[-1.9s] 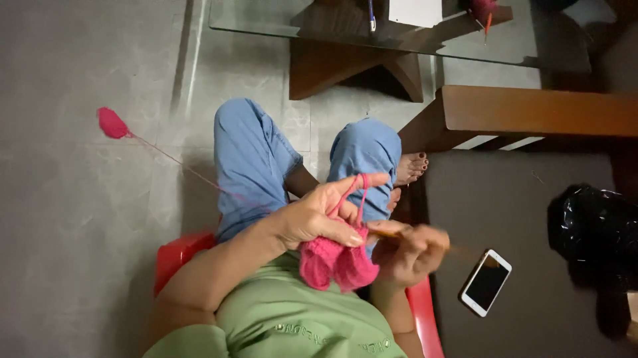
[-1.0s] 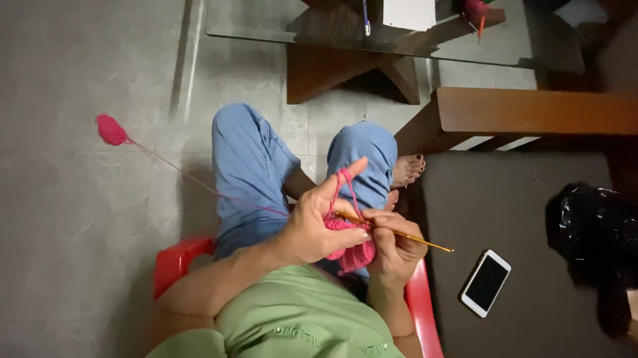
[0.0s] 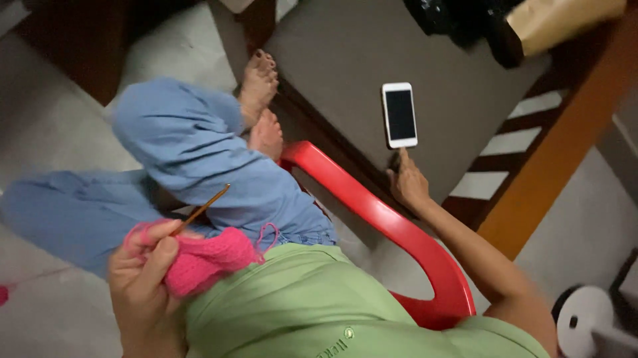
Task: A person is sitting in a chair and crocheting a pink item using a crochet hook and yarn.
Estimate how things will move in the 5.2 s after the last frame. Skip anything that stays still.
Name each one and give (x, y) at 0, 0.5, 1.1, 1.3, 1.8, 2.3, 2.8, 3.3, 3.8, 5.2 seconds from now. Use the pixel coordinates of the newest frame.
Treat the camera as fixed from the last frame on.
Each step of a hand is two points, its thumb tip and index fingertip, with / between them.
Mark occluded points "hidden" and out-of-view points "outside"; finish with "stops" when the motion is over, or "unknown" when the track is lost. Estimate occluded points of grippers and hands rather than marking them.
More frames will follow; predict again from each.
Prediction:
pink crochet piece: (206, 260) (203, 268) (161, 279) (171, 274) (182, 277) (174, 304) (192, 287) (181, 283) (195, 287) (210, 280)
gold crochet hook: (197, 213) (182, 227) (106, 247) (129, 241) (177, 225) (211, 233) (215, 212) (221, 247) (225, 202) (272, 226)
left hand: (173, 241)/(173, 226) (162, 256)/(159, 240) (101, 276)/(94, 259) (116, 269)/(114, 252) (149, 265)/(152, 247) (153, 293)/(149, 283) (174, 285)/(29, 255) (192, 288)/(85, 226) (178, 304)/(87, 253) (178, 305)/(126, 245)
right hand: (389, 171)/(403, 145) (390, 162)/(402, 144) (299, 312)/(275, 327) (301, 309)/(279, 326) (293, 354)/outside (184, 258)/(175, 244) (202, 215)/(203, 217) (207, 259)/(205, 245) (224, 203)/(219, 199) (275, 220)/(236, 216)

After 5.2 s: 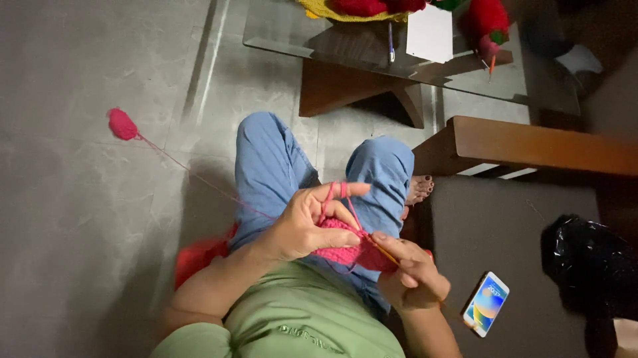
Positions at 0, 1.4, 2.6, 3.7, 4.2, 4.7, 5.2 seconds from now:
pink crochet piece: (352, 252) (343, 236) (382, 275) (355, 248) (340, 263) (361, 238) (373, 266)
gold crochet hook: (401, 264) (369, 230) (442, 249) (437, 260) (434, 237) (409, 232) (412, 234)
left hand: (359, 243)/(367, 190) (363, 242)/(354, 172) (353, 240)/(344, 246) (359, 236)/(362, 225) (352, 243)/(371, 216) (368, 236)/(368, 213) (336, 268)/(381, 205)
right hand: (406, 262)/(386, 236) (367, 248)/(372, 245) (444, 255)/(432, 247) (430, 257)/(422, 249) (433, 238)/(421, 235) (412, 233)/(399, 227) (424, 232)/(408, 232)

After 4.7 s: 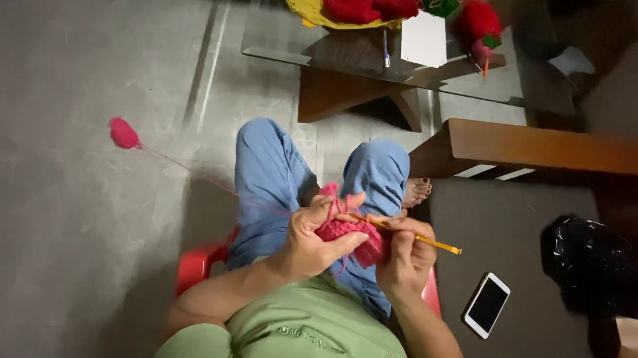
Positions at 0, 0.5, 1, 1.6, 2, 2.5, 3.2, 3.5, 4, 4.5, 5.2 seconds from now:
pink crochet piece: (357, 240) (369, 267) (350, 238) (365, 250) (361, 251) (356, 245) (331, 255) (361, 250) (362, 254) (367, 271) (344, 262)
gold crochet hook: (404, 233) (408, 234) (384, 250) (418, 227) (420, 234) (391, 248) (392, 266) (409, 253) (404, 232) (403, 238) (387, 257)
left hand: (364, 237)/(363, 214) (331, 267)/(375, 205) (363, 242)/(368, 190) (354, 241)/(364, 200) (351, 243)/(363, 205) (348, 226)/(361, 213) (350, 241)/(362, 201) (345, 232)/(357, 212) (356, 242)/(360, 212) (322, 244)/(339, 226) (357, 246)/(361, 180)
right hand: (407, 233)/(395, 228) (418, 232)/(403, 232) (375, 247)/(376, 242) (429, 226)/(411, 224) (422, 232)/(407, 231) (394, 254)/(392, 244) (387, 272)/(385, 254) (421, 258)/(411, 249) (406, 229)/(390, 230) (410, 236)/(396, 239) (408, 284)/(376, 254)

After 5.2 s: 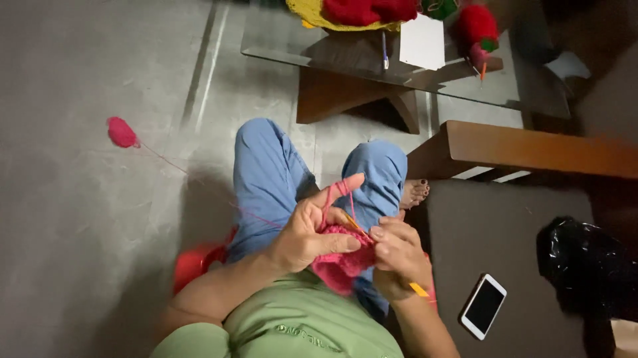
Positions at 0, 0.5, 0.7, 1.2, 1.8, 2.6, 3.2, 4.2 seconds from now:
pink crochet piece: (344, 261) (348, 258) (351, 262) (387, 276) (352, 262) (331, 265) (344, 262) (363, 199)
gold crochet hook: (387, 256) (429, 249) (425, 240) (429, 242) (390, 277) (427, 259) (411, 240) (380, 174)
left hand: (357, 245)/(361, 179) (353, 239)/(365, 191) (353, 241)/(369, 194) (352, 236)/(336, 238) (366, 244)/(352, 175) (340, 252)/(368, 192) (346, 250)/(369, 201) (348, 185)/(332, 197)
right hand: (408, 283)/(376, 253) (429, 251)/(416, 245) (431, 239)/(417, 240) (440, 238)/(421, 242) (380, 259)/(374, 243) (430, 263)/(416, 252) (420, 239)/(404, 239) (390, 187)/(392, 172)

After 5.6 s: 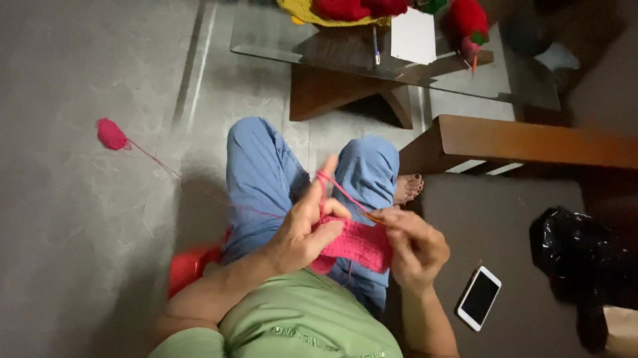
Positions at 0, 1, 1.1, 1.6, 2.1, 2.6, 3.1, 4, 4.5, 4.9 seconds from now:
pink crochet piece: (356, 245) (358, 258) (355, 255) (357, 246) (353, 251) (353, 253) (356, 253) (344, 255) (350, 252) (336, 231)
gold crochet hook: (404, 234) (427, 275) (413, 280) (411, 269) (396, 255) (413, 223) (414, 230) (418, 280) (404, 256) (380, 259)
left hand: (334, 226)/(333, 161) (317, 194)/(342, 209) (325, 207)/(353, 165) (362, 251)/(340, 163) (360, 250)/(341, 168) (352, 250)/(354, 179) (345, 245)/(356, 186) (351, 247)/(358, 186) (357, 244)/(360, 184) (349, 234)/(352, 182)
right hand: (386, 228)/(387, 219) (393, 251)/(397, 248) (383, 255)/(376, 249) (386, 243)/(387, 236) (377, 240)/(374, 236) (409, 223)/(394, 221) (401, 227)/(388, 226) (400, 274)/(393, 259) (386, 248)/(381, 243) (371, 238)/(368, 229)

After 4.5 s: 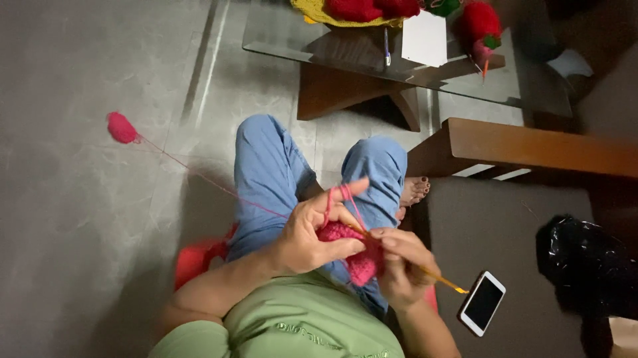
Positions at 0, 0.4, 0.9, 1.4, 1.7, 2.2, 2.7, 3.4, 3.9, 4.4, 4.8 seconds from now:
pink crochet piece: (355, 254) (342, 231) (354, 252) (357, 259) (350, 255) (345, 238) (348, 248) (356, 248) (365, 260) (358, 255) (359, 252)
gold crochet hook: (409, 260) (384, 262) (432, 250) (425, 249) (395, 250) (370, 237) (412, 265) (409, 246) (418, 232) (407, 247) (408, 232)
left hand: (362, 245)/(367, 185) (355, 235)/(359, 184) (358, 244)/(365, 193) (363, 245)/(372, 204) (366, 240)/(369, 189) (359, 236)/(359, 179) (353, 237)/(366, 191) (360, 235)/(372, 208) (346, 208)/(344, 209) (370, 247)/(366, 176) (368, 243)/(369, 200)
right hand: (391, 251)/(386, 245) (376, 240)/(373, 231) (416, 247)/(406, 239) (409, 249)/(398, 242) (375, 242)/(372, 234) (361, 247)/(365, 239) (404, 264)/(396, 249) (395, 241)/(385, 235) (424, 229)/(410, 232) (394, 246)/(386, 236) (409, 225)/(399, 225)

